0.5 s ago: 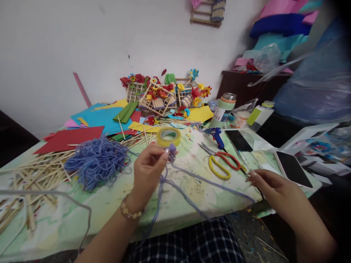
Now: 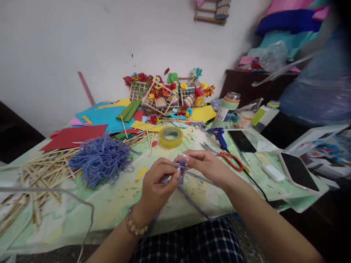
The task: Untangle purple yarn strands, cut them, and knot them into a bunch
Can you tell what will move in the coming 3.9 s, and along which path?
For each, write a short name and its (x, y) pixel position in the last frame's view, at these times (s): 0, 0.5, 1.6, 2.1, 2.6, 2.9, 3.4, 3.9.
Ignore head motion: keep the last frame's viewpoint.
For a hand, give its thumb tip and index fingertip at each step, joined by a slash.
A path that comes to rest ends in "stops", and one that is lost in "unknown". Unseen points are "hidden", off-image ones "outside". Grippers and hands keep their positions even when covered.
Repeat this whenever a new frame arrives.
bunch of purple yarn strands: (179, 174) (177, 173) (167, 173) stops
left hand: (177, 173)/(179, 175) (176, 157)/(173, 160) (172, 151)/(170, 150) (171, 151)/(170, 152) (172, 153)/(170, 153) (172, 152)/(171, 152) (170, 149)/(170, 150) (172, 149)/(173, 149)
right hand: (181, 158)/(179, 164) (172, 141)/(172, 143) (175, 143)/(173, 140) (175, 145)/(172, 142) (178, 143)/(175, 139) (174, 152)/(172, 145) (179, 149)/(177, 149) (169, 157)/(175, 159)

